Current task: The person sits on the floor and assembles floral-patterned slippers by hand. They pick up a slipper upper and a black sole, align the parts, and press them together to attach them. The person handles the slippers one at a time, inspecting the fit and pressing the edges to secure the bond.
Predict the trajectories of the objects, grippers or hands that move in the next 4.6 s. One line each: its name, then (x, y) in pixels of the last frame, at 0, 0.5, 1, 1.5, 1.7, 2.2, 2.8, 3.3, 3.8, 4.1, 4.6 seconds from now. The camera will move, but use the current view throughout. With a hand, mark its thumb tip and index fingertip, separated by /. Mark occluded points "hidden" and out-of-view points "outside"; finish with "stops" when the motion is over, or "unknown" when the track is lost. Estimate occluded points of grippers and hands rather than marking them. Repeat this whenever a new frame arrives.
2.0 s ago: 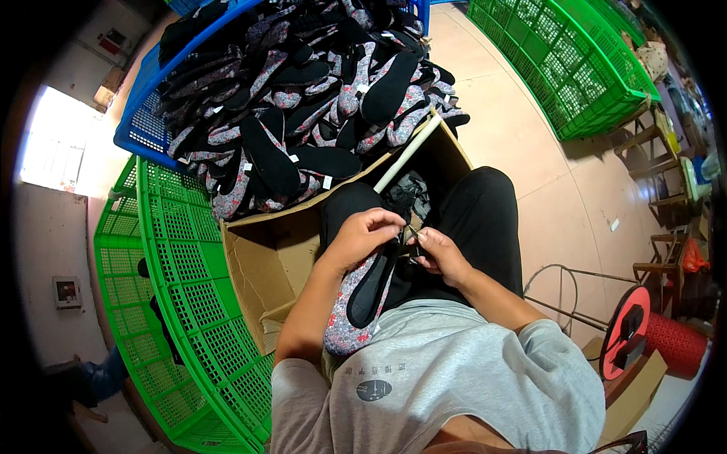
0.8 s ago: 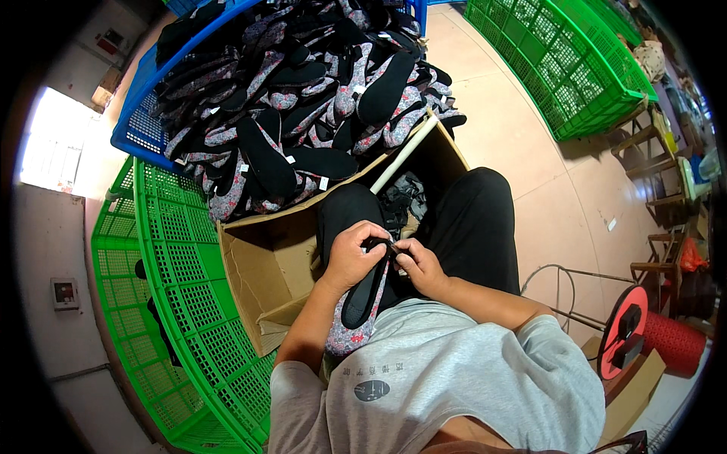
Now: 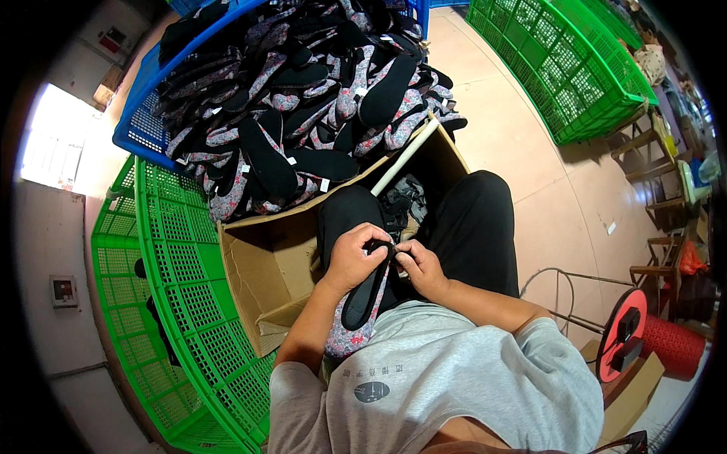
small metal thread snips: (399, 252) (408, 237) (395, 238) (396, 237) (397, 236) (394, 256) (392, 255) (396, 256) (395, 255) (397, 255) (408, 251)
left hand: (381, 249)/(384, 242) (379, 266)/(381, 231) (365, 259)/(367, 237) (373, 254)/(376, 245) (374, 254)/(376, 247) (375, 252)/(374, 249) (370, 246)/(368, 244) (376, 246)/(372, 246) (376, 245)/(372, 245) (375, 245)/(372, 245) (373, 211)/(376, 203)
right hand: (399, 256)/(396, 252) (398, 248)/(402, 226) (392, 250)/(390, 231) (390, 249)/(388, 234) (391, 245)/(390, 231) (400, 267)/(392, 254) (392, 264)/(395, 249) (393, 263)/(397, 252) (392, 263)/(398, 252) (394, 262)/(397, 252) (395, 259)/(402, 242)

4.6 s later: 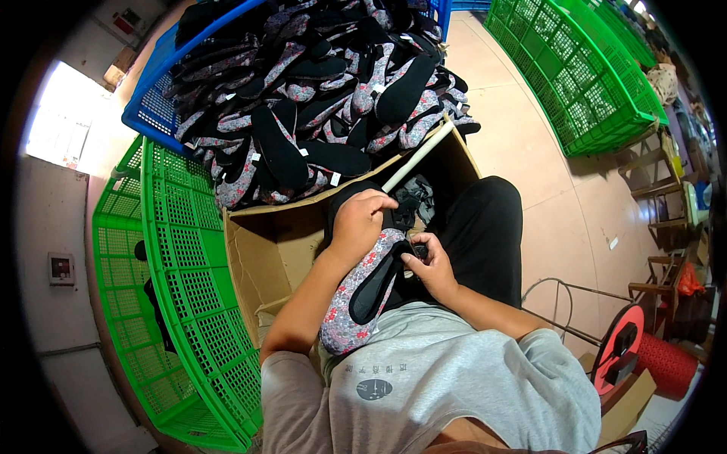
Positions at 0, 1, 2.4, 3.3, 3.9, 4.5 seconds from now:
floral slipper with black sole: (362, 292) (362, 290) (390, 257) (384, 277) (377, 268) (354, 227)
small metal thread snips: (417, 251) (417, 252) (404, 196) (414, 227) (419, 228) (423, 229)
left hand: (386, 208)/(389, 200) (368, 214)/(361, 214) (370, 221)/(368, 185) (381, 256)/(382, 250) (346, 240)/(362, 220) (296, 231)/(309, 212)
right hand: (403, 258)/(411, 241) (405, 260)/(410, 244) (401, 211)/(397, 180) (406, 248)/(397, 241) (391, 236)/(382, 231) (407, 246)/(401, 243)

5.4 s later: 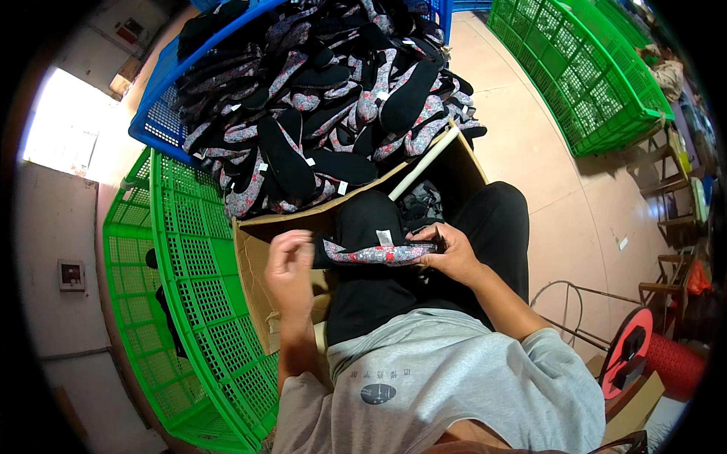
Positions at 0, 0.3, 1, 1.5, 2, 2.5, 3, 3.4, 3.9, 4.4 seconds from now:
floral slipper with black sole: (373, 253) (392, 257) (403, 248) (389, 276) (372, 274) (334, 268) (334, 269) (338, 268) (363, 271) (407, 282)
small metal thread snips: (427, 242) (437, 245) (449, 232) (440, 230) (434, 233) (428, 236) (423, 240) (424, 240) (425, 239) (429, 244)
left hand: (308, 246)/(304, 239) (395, 261)/(401, 239) (408, 255)/(408, 237) (387, 257)/(385, 246) (368, 245)/(374, 238) (335, 227)/(350, 228) (336, 227)/(350, 228) (339, 232)/(353, 229) (362, 235)/(370, 233) (401, 262)/(396, 241)
right hand: (418, 261)/(415, 239) (417, 266)/(418, 243) (421, 255)/(420, 234) (419, 238)/(417, 246) (416, 239)/(411, 247) (411, 246)/(406, 253) (407, 248)/(405, 257) (407, 251)/(406, 258) (411, 245)/(407, 253) (414, 263)/(413, 256)

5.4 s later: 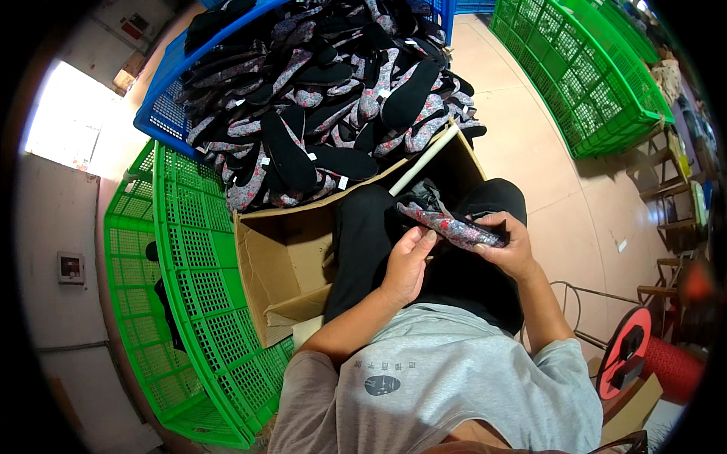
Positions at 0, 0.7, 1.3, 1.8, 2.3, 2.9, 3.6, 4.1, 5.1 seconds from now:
floral slipper with black sole: (452, 228) (386, 279) (380, 252) (371, 240) (375, 237) (368, 241) (365, 240) (363, 239) (371, 250)
small metal thread snips: (488, 227) (410, 276) (398, 218) (392, 202) (401, 201) (398, 207) (393, 228) (386, 237) (393, 230)
left hand: (431, 231)/(441, 226) (369, 266)/(370, 266) (356, 239)/(355, 243) (370, 267)/(359, 261) (373, 261)/(360, 256) (362, 265)/(353, 260) (334, 251)/(331, 246) (372, 256)/(360, 228) (381, 270)/(377, 243)
right hand: (474, 248)/(479, 226) (403, 294)/(400, 277) (383, 237)/(385, 231) (376, 215)/(376, 216) (383, 213)/(380, 214) (378, 218)/(378, 218) (376, 238)/(370, 238) (369, 247)/(364, 245) (385, 243)/(392, 238)

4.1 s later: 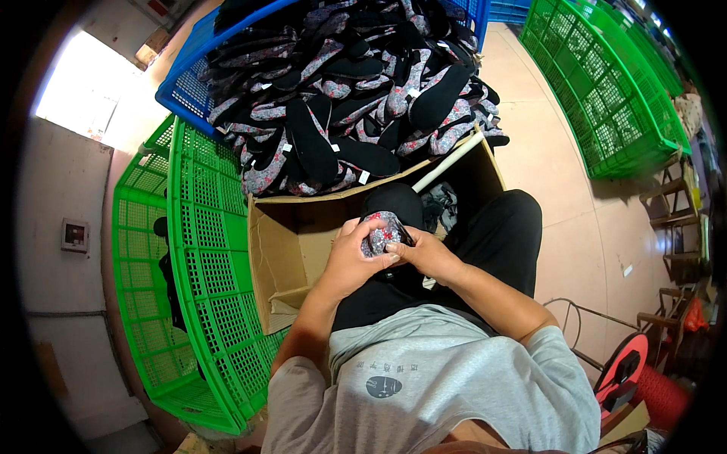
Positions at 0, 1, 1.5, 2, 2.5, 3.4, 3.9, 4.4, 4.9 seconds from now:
floral slipper with black sole: (383, 236) (388, 248) (382, 248) (377, 246) (378, 247) (372, 248) (373, 254) (386, 262) (389, 258)
small metal thread snips: (406, 236) (411, 230) (407, 243) (396, 239) (403, 240) (390, 248) (394, 249) (413, 257) (441, 242)
left hand: (390, 254)/(381, 225) (397, 268)/(395, 242) (379, 243)/(378, 223) (365, 212)/(362, 210) (373, 216)/(366, 215) (355, 218)/(352, 215) (358, 216)/(355, 209) (364, 240)/(370, 230) (350, 215)/(356, 191)
right hand: (388, 245)/(383, 242) (402, 242)/(409, 237) (398, 255)/(408, 252) (389, 250)/(398, 245) (395, 253)/(400, 250) (384, 260)/(393, 257) (388, 260)/(394, 257) (402, 266)/(409, 265) (420, 258)/(428, 257)

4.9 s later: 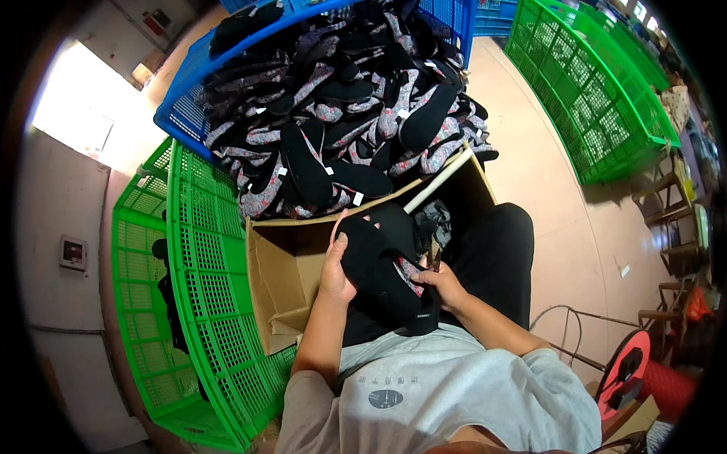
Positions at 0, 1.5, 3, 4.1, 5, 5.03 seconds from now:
floral slipper with black sole: (384, 276) (371, 264) (393, 270) (385, 282) (380, 275) (379, 275)
small metal thread snips: (434, 258) (403, 262) (425, 252) (439, 240) stops
left hand: (345, 236)/(349, 212) (344, 222)/(331, 211) (377, 237)/(370, 209) (358, 277)/(383, 252) (398, 291)/(393, 282) (401, 291)/(394, 283)
right hand: (414, 274)/(422, 273) (395, 267)/(393, 257) (409, 263)/(409, 254) (427, 245)/(416, 245) stops

